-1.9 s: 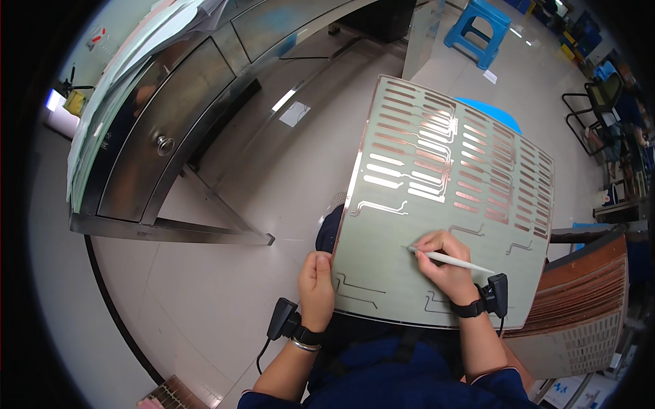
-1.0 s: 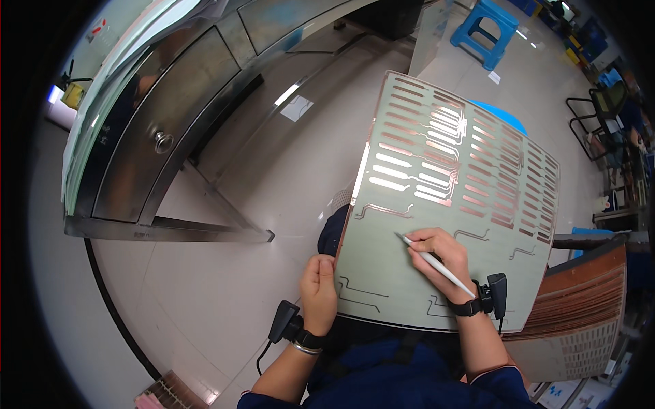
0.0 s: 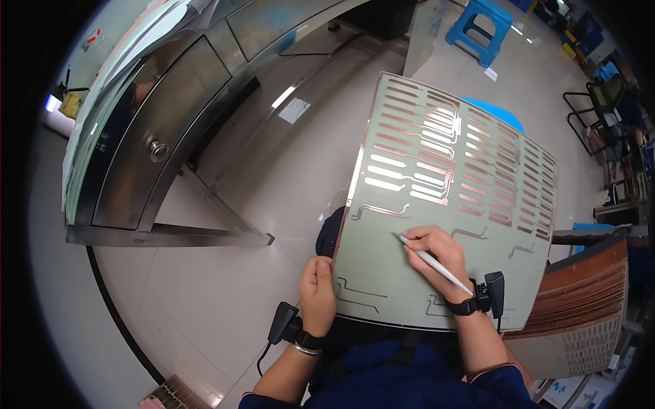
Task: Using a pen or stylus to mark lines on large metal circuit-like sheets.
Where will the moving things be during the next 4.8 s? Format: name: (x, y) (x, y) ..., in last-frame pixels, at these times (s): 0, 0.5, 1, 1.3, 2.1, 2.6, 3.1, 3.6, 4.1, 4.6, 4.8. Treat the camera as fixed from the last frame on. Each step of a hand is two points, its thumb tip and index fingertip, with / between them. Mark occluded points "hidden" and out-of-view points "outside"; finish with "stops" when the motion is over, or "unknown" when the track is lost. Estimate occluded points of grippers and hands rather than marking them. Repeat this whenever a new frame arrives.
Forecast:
white pen-shaped scribing tool: (434, 264) (438, 265) (458, 264) (458, 260) (467, 256) (466, 254) (465, 254) (469, 256) (367, 344) (427, 342) (481, 321)
left hand: (322, 261)/(334, 266) (323, 261)/(334, 267) (319, 260)/(331, 268) (318, 260)/(331, 268) (315, 259)/(328, 269) (314, 260)/(327, 269) (312, 259)/(325, 268) (312, 261)/(326, 270) (308, 256)/(322, 267) (298, 253)/(309, 262) (293, 251)/(305, 260)
right hand: (408, 248)/(415, 247) (413, 253)/(418, 250) (439, 248)/(443, 244) (437, 243)/(442, 239) (447, 237)/(453, 233) (447, 235)/(452, 232) (447, 235)/(453, 233) (448, 238)/(453, 233) (356, 333)/(346, 320) (404, 327)/(407, 312) (466, 306)/(471, 297)

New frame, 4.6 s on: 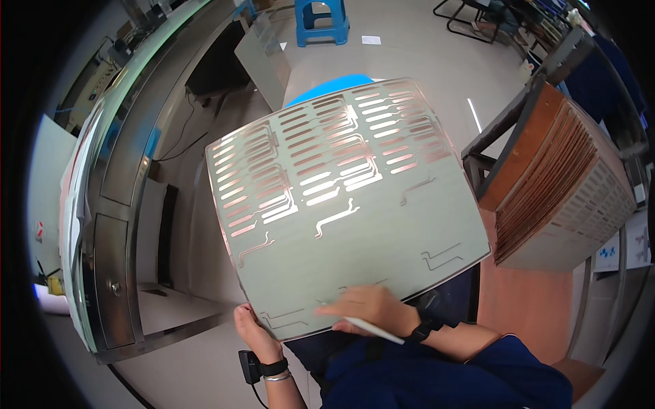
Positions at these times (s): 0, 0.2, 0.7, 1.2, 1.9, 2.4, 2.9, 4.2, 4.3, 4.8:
large green circuit sheet with copper traces: (343, 200) (341, 201) (342, 200) (341, 200) (344, 197) (344, 200) (334, 220) stops
white pen-shaped scribing tool: (368, 327) (417, 280) (419, 268) (417, 261) (448, 256) (452, 249) (468, 235) (465, 225) (464, 231) (460, 229)
left hand: (240, 307)/(253, 309) (238, 307)/(251, 309) (236, 309)/(249, 310) (236, 308)/(250, 310) (234, 307)/(247, 310) (234, 307)/(247, 306) (229, 324)/(240, 325) stops
right hand: (337, 324)/(327, 311) (390, 275)/(386, 266) (402, 264)/(399, 252) (401, 255)/(399, 244) (430, 247)/(431, 239) (435, 241)/(436, 233) (455, 223)/(455, 215) (453, 211)/(454, 205) (450, 217)/(451, 212) (445, 217)/(445, 210)

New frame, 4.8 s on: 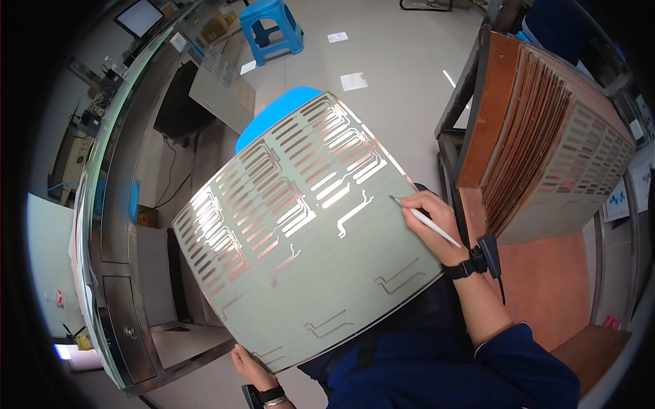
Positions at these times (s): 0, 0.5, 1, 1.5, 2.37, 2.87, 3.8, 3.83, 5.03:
large green circuit sheet with copper traces: (309, 231) (313, 234) (314, 234) (314, 229) (298, 236) (300, 235) (198, 203) (246, 254) (325, 224)
white pen-shaped scribing tool: (427, 221) (451, 249) (451, 256) (448, 252) (464, 216) (433, 139) (509, 34) (490, 26) (518, 220)
left hand: (235, 345)/(245, 345) (231, 344)/(242, 346) (232, 345)/(242, 346) (235, 344)/(245, 343) (244, 342)/(255, 344) (251, 339)/(263, 337) (164, 302)/(156, 299) (167, 300)/(159, 296) (257, 322)/(269, 318)
right hand: (407, 212)/(406, 205) (431, 245)/(429, 239) (429, 256)/(427, 249) (427, 246)/(426, 240) (439, 191)/(433, 179) (403, 129)/(398, 136) (498, 39)/(474, 30) (500, 40)/(477, 28) (512, 197)/(509, 183)

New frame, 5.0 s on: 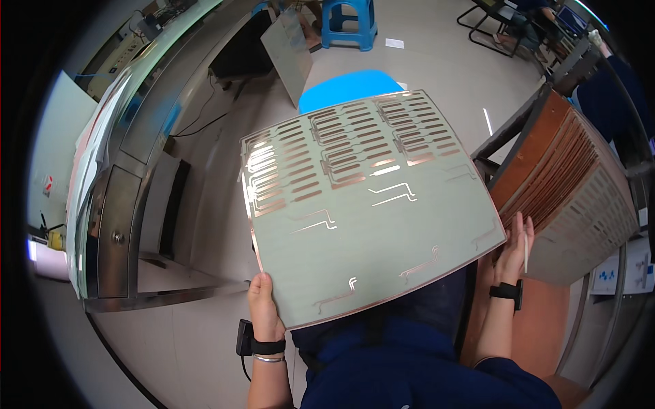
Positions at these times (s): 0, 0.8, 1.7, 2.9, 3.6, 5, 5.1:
large green circuit sheet with copper traces: (366, 196) (366, 190) (359, 185) (351, 186) (350, 187) (355, 186) (355, 184)
white pen-shaped scribing tool: (526, 251) (441, 266) (409, 245) (383, 253) (390, 243) (407, 287) (406, 288)
left hand: (264, 272)/(277, 272) (255, 260)/(267, 264) (259, 265)/(271, 265) (264, 263)/(276, 268) (263, 262)/(276, 267) stops
right hand: (528, 229)/(527, 217) (425, 260)/(419, 249) (391, 235)/(389, 227) (360, 245)/(359, 240) (369, 241)/(368, 234) (387, 285)/(387, 280) (386, 284)/(386, 279)

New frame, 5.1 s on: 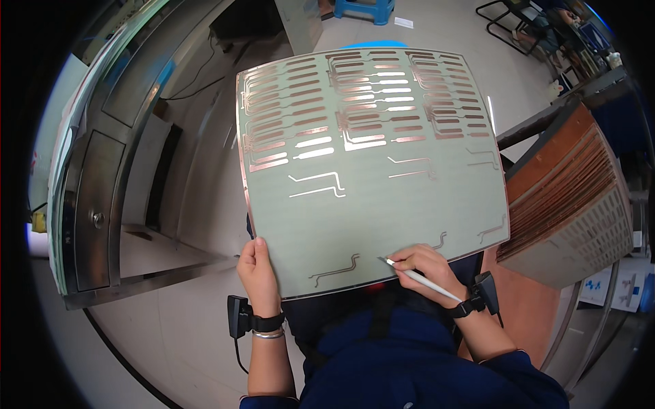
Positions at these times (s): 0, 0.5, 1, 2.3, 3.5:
large green circuit sheet with copper traces: (372, 161) (375, 167) (374, 165) (376, 165) (355, 191)
white pen-shaped scribing tool: (420, 279) (433, 290) (425, 283) (455, 268) (459, 226)
left hand: (258, 238)/(271, 245) (257, 237)/(270, 247) (255, 238)/(268, 243) (245, 240)/(257, 246) (248, 279)/(263, 276)
right hand: (399, 273)/(400, 269) (408, 284)/(412, 279) (404, 277)/(407, 274) (442, 253)/(447, 249) (446, 213)/(450, 205)

